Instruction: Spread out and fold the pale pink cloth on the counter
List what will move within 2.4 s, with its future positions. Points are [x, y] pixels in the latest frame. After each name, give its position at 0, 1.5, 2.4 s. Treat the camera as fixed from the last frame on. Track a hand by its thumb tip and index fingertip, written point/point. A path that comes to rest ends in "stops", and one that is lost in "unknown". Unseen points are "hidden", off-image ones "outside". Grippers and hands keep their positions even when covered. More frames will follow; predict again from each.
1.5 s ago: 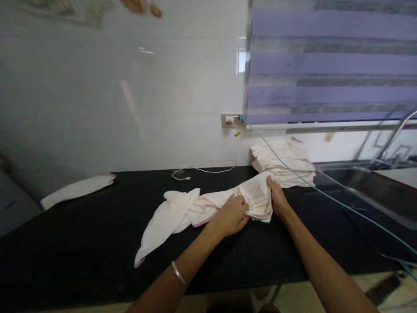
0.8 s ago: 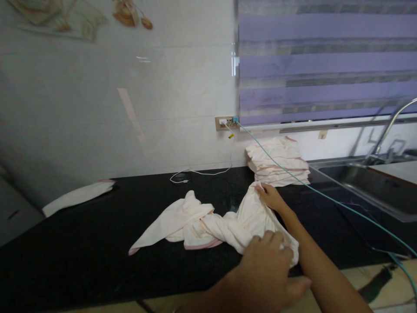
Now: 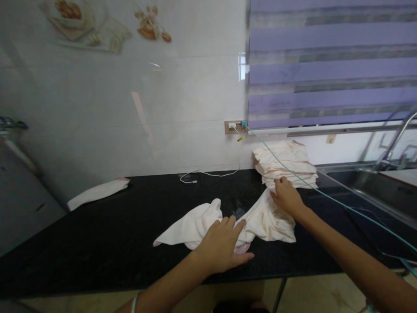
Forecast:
pale pink cloth: [240, 229] [231, 234] [238, 232]
left hand: [251, 254]/[246, 226] [199, 223]/[202, 223] [210, 274]/[211, 269]
right hand: [271, 195]/[272, 188] [277, 219]/[274, 219] [269, 206]/[273, 203]

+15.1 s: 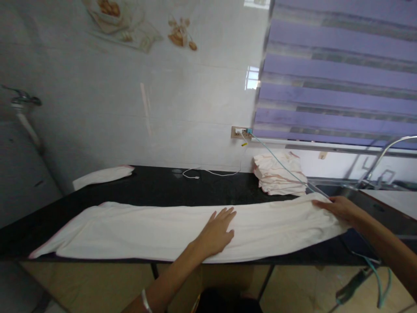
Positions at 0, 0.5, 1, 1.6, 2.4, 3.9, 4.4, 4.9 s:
pale pink cloth: [192, 230] [182, 233] [184, 233] [184, 234] [185, 233] [216, 229] [206, 230] [211, 229]
right hand: [314, 201]/[320, 208] [245, 198]/[246, 191] [222, 219]/[219, 214] [276, 219]/[282, 216] [269, 224]/[269, 222] [197, 220]/[195, 210] [203, 232]/[202, 215] [203, 247]/[198, 227]

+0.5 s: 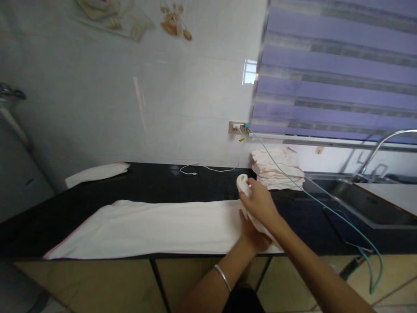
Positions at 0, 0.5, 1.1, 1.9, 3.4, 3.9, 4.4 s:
pale pink cloth: [179, 229] [182, 229] [182, 229] [183, 229] [214, 224] [204, 225] [209, 224]
right hand: [243, 193]/[244, 186] [220, 214]/[217, 209] [273, 213]/[279, 210] [266, 218]/[266, 216] [194, 216]/[193, 206] [201, 228]/[200, 210] [201, 242]/[196, 222]

